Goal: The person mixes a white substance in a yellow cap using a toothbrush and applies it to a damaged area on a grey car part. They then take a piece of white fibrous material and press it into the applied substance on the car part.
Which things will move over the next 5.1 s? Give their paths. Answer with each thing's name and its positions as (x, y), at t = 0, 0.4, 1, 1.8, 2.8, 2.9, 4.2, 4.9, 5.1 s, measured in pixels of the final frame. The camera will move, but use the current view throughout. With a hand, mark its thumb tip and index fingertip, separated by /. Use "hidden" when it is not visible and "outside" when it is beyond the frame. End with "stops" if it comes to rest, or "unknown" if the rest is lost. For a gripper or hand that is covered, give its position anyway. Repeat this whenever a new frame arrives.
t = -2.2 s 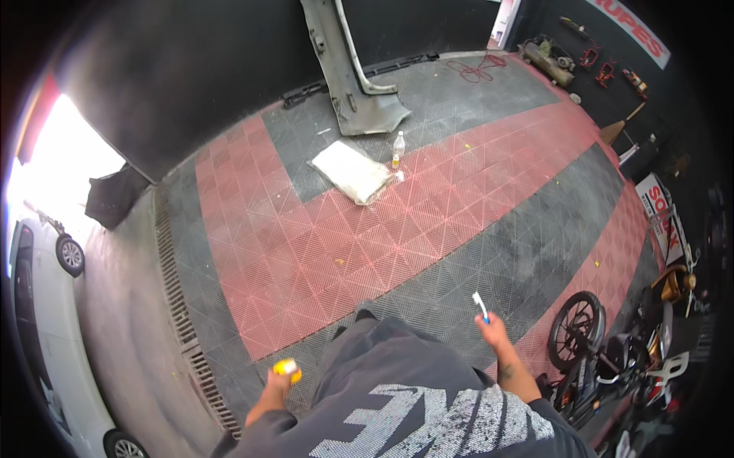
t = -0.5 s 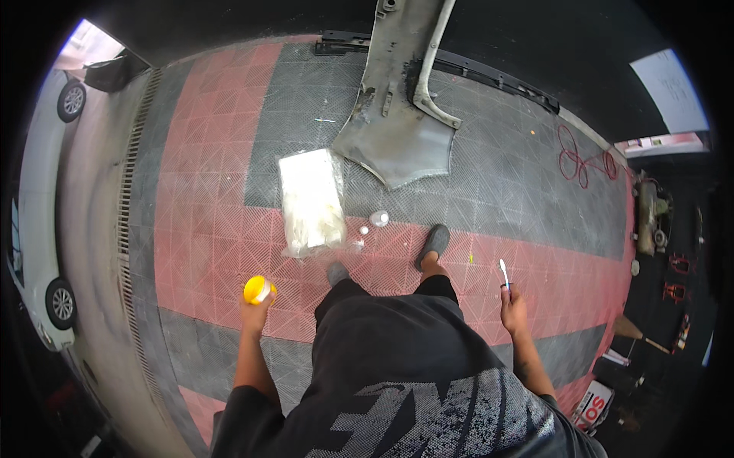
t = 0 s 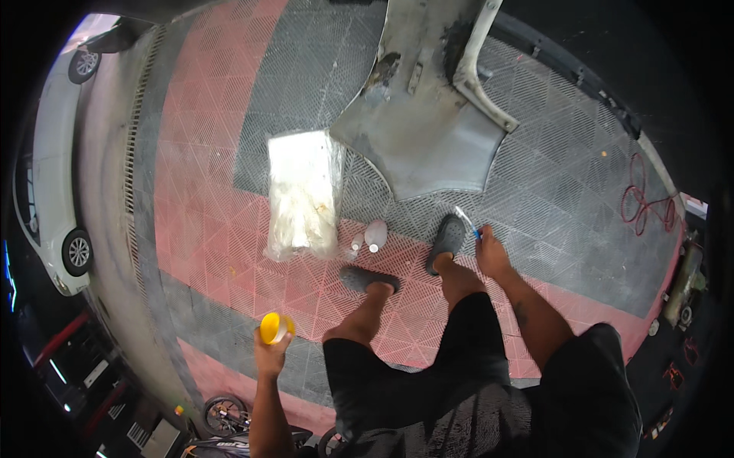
yellow plastic cap cup: (275, 329) (339, 234) (328, 213) (323, 214) (369, 189) stops
blue and white toothbrush: (470, 226) (408, 157) (377, 156) (405, 135) (378, 167) (386, 169) (377, 141) (371, 149) (398, 151)
left hand: (290, 335)/(273, 327) (352, 245)/(327, 228) (334, 229)/(311, 210) (329, 228)/(305, 211) (350, 159)/(353, 162) stops
right hand: (479, 239)/(478, 234) (421, 159)/(416, 155) (388, 159)/(382, 157) (418, 137)/(413, 135) (387, 169)/(374, 163) (395, 170)/(382, 166) (386, 150)/(377, 142) (385, 154)/(376, 150) (409, 151)/(399, 149)

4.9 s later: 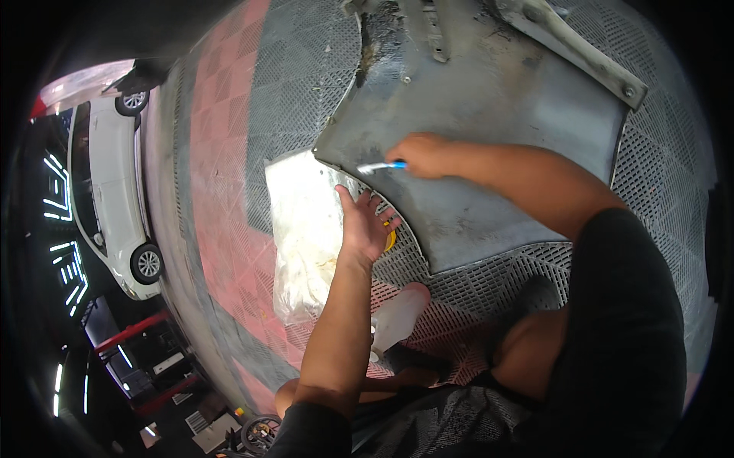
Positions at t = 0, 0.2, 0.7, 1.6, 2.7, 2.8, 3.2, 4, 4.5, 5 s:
blue and white toothbrush: (388, 165) (436, 165) (455, 180) (457, 177) (418, 152) (390, 136) (422, 155) (388, 160) (390, 176) (439, 85)
left hand: (337, 184)/(369, 192) (336, 184)/(368, 192) (338, 186)/(370, 192) (338, 188)/(370, 194) (336, 185)/(367, 193) (340, 182)/(371, 191) (333, 187)/(366, 194) (345, 180)/(379, 189) (335, 186)/(370, 192) (333, 230)/(332, 239)
right hand: (414, 172)/(398, 166) (454, 161)/(436, 161) (462, 166)/(447, 169) (454, 155)/(445, 159) (439, 140)/(427, 143) (414, 136)/(402, 135) (441, 148)/(433, 149) (399, 166)/(390, 162) (410, 183)/(401, 179) (460, 98)/(443, 87)

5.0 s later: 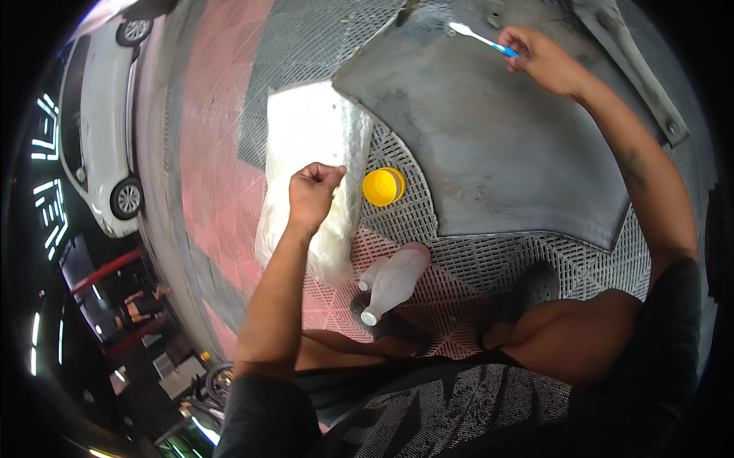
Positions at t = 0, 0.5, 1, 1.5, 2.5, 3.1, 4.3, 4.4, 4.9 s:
yellow plastic cap cup: (383, 187) (383, 187) (383, 187) (383, 187) (383, 187) (383, 187) (340, 167) (342, 168) (355, 171)
blue and white toothbrush: (492, 45) (449, 53) (354, 227) (425, 214) (438, 173) (466, 138) (452, 126) (454, 127) (473, 121)
large clear plastic bottle: (396, 281) (397, 281) (307, 224) (365, 221) (425, 173) (445, 120) (437, 103) (438, 104) (448, 97)
white screw cap of large bottle: (369, 317) (371, 318) (213, 252) (188, 272) (280, 225) hidden hidden hidden hidden
left hand: (339, 170)/(336, 180) (382, 318)/(390, 276) (253, 222)/(262, 227) (225, 275)/(206, 221) (301, 186)/(316, 195) (377, 214)/(369, 158) (350, 200)/(327, 138) (352, 200)/(330, 140) (358, 203)/(349, 147)
right hand: (512, 64)/(494, 48) (437, 91)/(433, 40) (353, 272)/(319, 195) (413, 288)/(373, 151) (437, 235)/(427, 154) (430, 218)/(442, 116) (480, 142)/(398, 69) (483, 142)/(401, 71) (493, 125)/(404, 68)

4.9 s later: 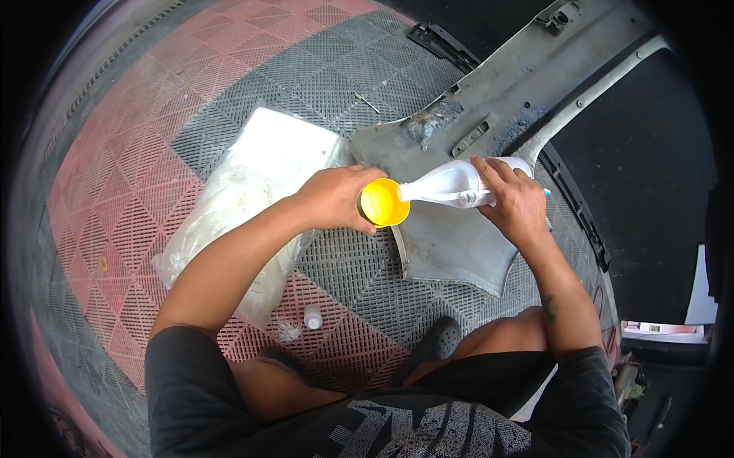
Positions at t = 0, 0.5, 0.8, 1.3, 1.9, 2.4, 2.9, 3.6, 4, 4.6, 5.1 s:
yellow plastic cap cup: (384, 203) (386, 201) (388, 202) (391, 209) (391, 212) (389, 212) (387, 178) (384, 175) (379, 161) (351, 243) (347, 248)
blue and white toothbrush: (487, 197) (484, 198) (484, 197) (484, 198) (483, 198) (481, 199) (478, 193) (465, 205) (481, 203) (458, 267) hidden
large clear plastic bottle: (461, 183) (461, 182) (464, 184) (464, 188) (460, 185) (459, 187) (452, 201) (442, 213) (457, 214) (436, 298) (543, 270)
left hand: (368, 230)/(385, 184) (367, 228)/(385, 181) (368, 226)/(387, 180) (372, 233)/(392, 189) (371, 235)/(391, 195) (369, 234)/(390, 192) (372, 208)/(377, 159) (365, 202)/(369, 154) (362, 193)/(372, 140) (335, 260)/(354, 227) (333, 241)/(346, 212)
right hand: (487, 203)/(476, 160) (488, 201)/(473, 160) (492, 199)/(473, 161) (493, 197)/(470, 163) (491, 194)/(467, 162) (487, 198)/(468, 163) (465, 236)/(466, 186) (460, 244)/(457, 192) (460, 255)/(454, 206) (442, 330)/(423, 276) (535, 298)/(539, 266)

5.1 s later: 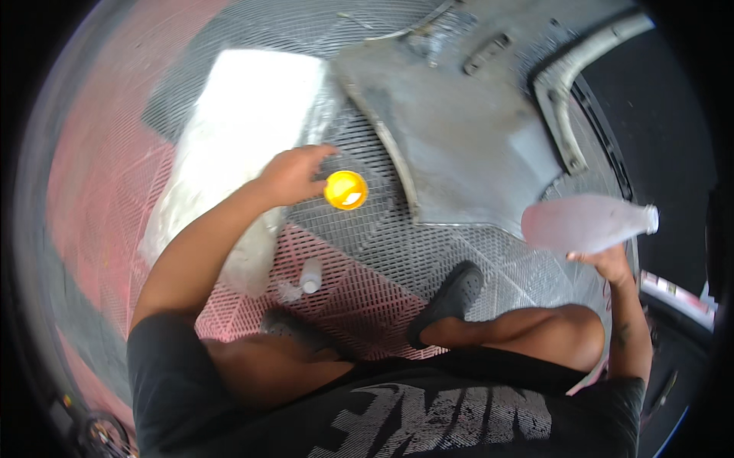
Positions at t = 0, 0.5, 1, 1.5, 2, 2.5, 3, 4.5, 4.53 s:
blue and white toothbrush: hidden hidden hidden (502, 157) (512, 149) (540, 240) (546, 272) (481, 133) (477, 133)
large clear plastic bottle: (583, 223) (582, 254) (570, 181) (473, 169) (493, 170) (590, 163) (572, 246) (549, 239) (549, 239)
white screw cap of large bottle: hidden (307, 156) (425, 31) (405, 123) (420, 115) (640, 106) (607, 254) hidden hidden
small bottle with yellow label: (311, 276) (311, 276) (311, 276) (311, 276) (311, 276) (311, 276) (319, 264) (442, 141) (436, 140)
left hand: (327, 184)/(340, 148) (304, 159)/(315, 155) (435, 69)/(423, 13) (437, 171)/(448, 112) (449, 144)/(432, 62) (421, 175)/(447, 95) (315, 276)/(333, 254) (451, 113)/(376, 121) (451, 103)/(370, 127)
right hand: (571, 258)/(578, 217) (568, 260)/(578, 256) (529, 237)/(543, 172) (475, 221)/(480, 136) (492, 220)/(495, 144) (572, 202)/(581, 163) (557, 238)/(568, 239) (431, 180)/(433, 136) (430, 176)/(434, 134)

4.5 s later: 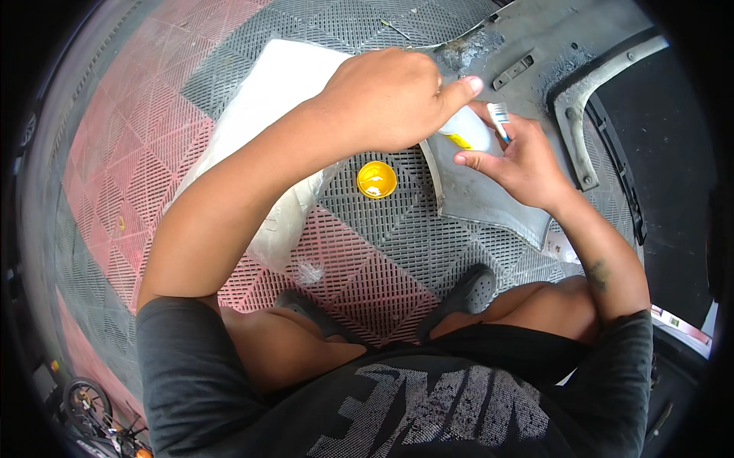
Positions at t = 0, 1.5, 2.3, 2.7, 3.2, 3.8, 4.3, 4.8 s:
yellow plastic cap cup: (376, 180) (376, 182) (421, 138) (421, 140) (419, 136) (402, 156) (389, 99) (372, 87)
blue and white toothbrush: (500, 126) (495, 147) (476, 147) (477, 143) (482, 132) (540, 254) (551, 294) hidden
small bottle with yellow label: (466, 129) (461, 143) (456, 131) (455, 131) (457, 135) (628, 165) (541, 284) (544, 270)
left hand: (482, 96)/(412, 113) (366, 205)/(374, 159) (403, 156)/(425, 110) (402, 158)/(423, 113) (401, 159)/(422, 110) (381, 183)/(395, 134) (370, 128)/(375, 73) (336, 126)/(356, 55)
right hand: (459, 160)/(464, 126) (458, 176)/(463, 135) (487, 151)/(473, 120) (490, 148)/(474, 119) (477, 156)/(472, 122) (618, 173)/(615, 148) (539, 282)/(544, 283) (548, 299)/(552, 295)

